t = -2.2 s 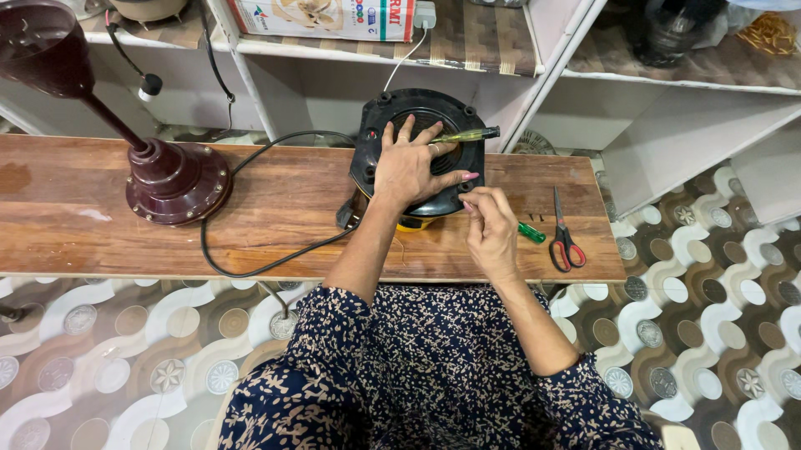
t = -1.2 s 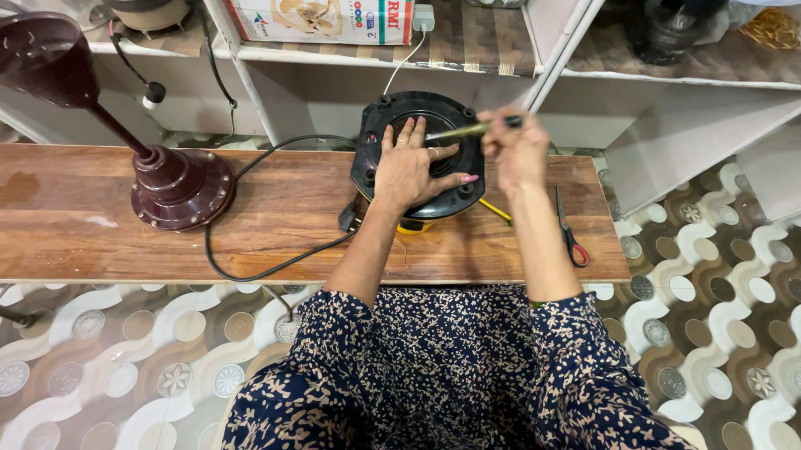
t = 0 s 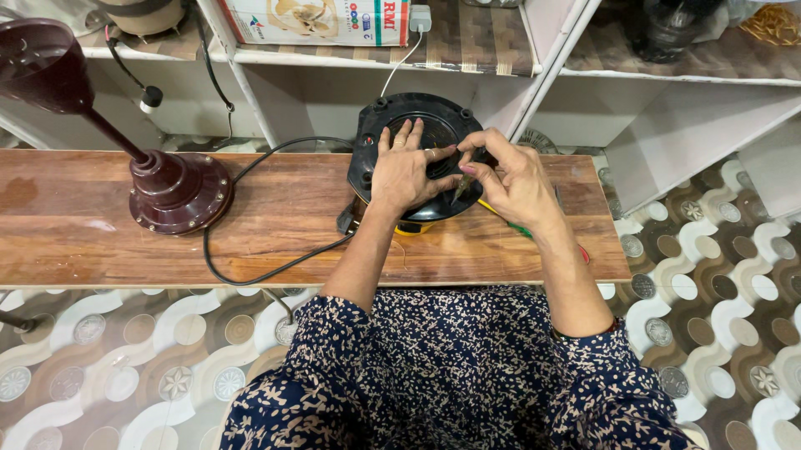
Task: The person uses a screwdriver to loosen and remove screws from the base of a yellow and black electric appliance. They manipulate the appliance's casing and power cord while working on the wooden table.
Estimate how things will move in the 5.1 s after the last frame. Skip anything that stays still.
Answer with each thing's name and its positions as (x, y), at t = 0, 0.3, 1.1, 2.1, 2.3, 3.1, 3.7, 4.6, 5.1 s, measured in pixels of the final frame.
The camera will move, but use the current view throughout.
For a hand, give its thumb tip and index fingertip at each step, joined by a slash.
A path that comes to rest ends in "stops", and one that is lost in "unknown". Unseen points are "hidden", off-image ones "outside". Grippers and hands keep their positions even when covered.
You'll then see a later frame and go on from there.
right hand: (470, 165)/(466, 145) (467, 168)/(469, 146) (463, 173)/(475, 151) (447, 169)/(468, 158) (452, 172)/(465, 146) (449, 165)/(466, 157) (455, 163)/(478, 156) (454, 171)/(468, 160) (457, 182)/(459, 166)

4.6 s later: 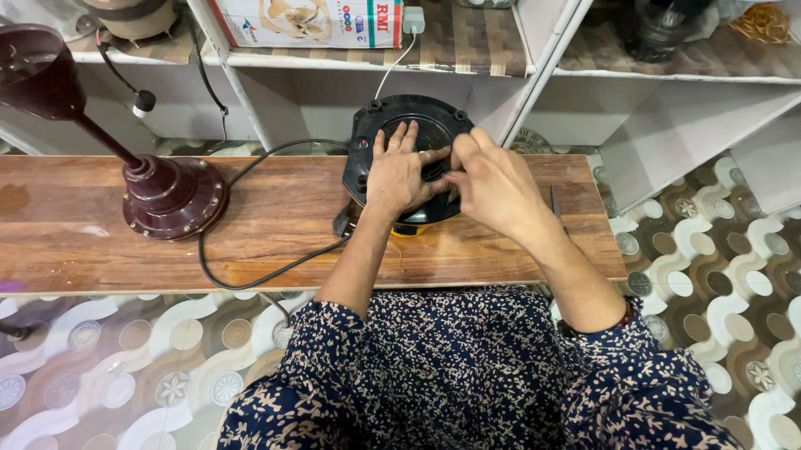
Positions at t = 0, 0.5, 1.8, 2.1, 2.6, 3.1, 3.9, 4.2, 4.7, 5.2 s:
right hand: (450, 173)/(465, 162) (453, 184)/(455, 167) (460, 181)/(463, 160) (453, 163)/(474, 160) (464, 182)/(468, 162) (453, 176)/(471, 160) (466, 177)/(471, 169) (456, 176)/(479, 172) (469, 181)/(472, 158) (456, 178)/(480, 168)

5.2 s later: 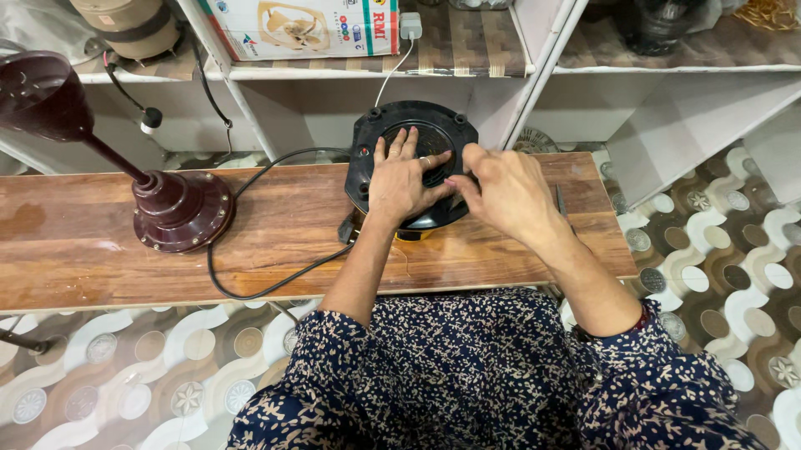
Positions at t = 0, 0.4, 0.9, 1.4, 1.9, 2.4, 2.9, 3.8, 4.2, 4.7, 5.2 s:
left hand: (454, 189)/(448, 154) (454, 189)/(447, 153) (456, 188)/(447, 152) (454, 190)/(446, 153) (455, 188)/(447, 154) (457, 189)/(447, 154) (447, 203)/(445, 170) (446, 229)/(448, 181) (447, 225)/(435, 176) (443, 229)/(434, 175) (443, 230)/(434, 177)
right hand: (452, 181)/(476, 170) (464, 183)/(467, 164) (454, 181)/(473, 172) (454, 186)/(462, 168) (453, 180)/(475, 172) (464, 189)/(469, 173) (449, 182)/(471, 173) (450, 177)/(466, 166) (451, 170)/(468, 154) (449, 186)/(461, 171) (452, 164)/(472, 163)

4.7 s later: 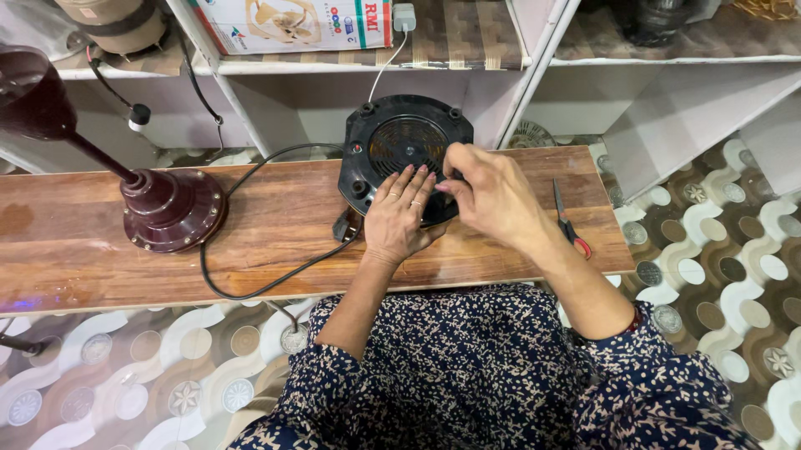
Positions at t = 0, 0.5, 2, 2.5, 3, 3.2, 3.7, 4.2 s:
yellowish transparent tester screwdriver with black cap: hidden hidden (456, 176) (470, 166) (456, 161) (458, 167) (462, 182) hidden
left hand: (440, 227)/(431, 173) (440, 228)/(431, 174) (444, 225)/(432, 175) (453, 211)/(440, 186) (460, 199)/(446, 184) (460, 200)/(443, 189) (460, 201)/(449, 188) (449, 196)/(448, 186)
right hand: (446, 184)/(458, 169) (449, 162)/(470, 160) (436, 179)/(447, 165) (434, 161)/(468, 162) (443, 146)/(455, 146) (478, 90)/(454, 136) (495, 110)/(477, 145) (434, 111)/(439, 147)

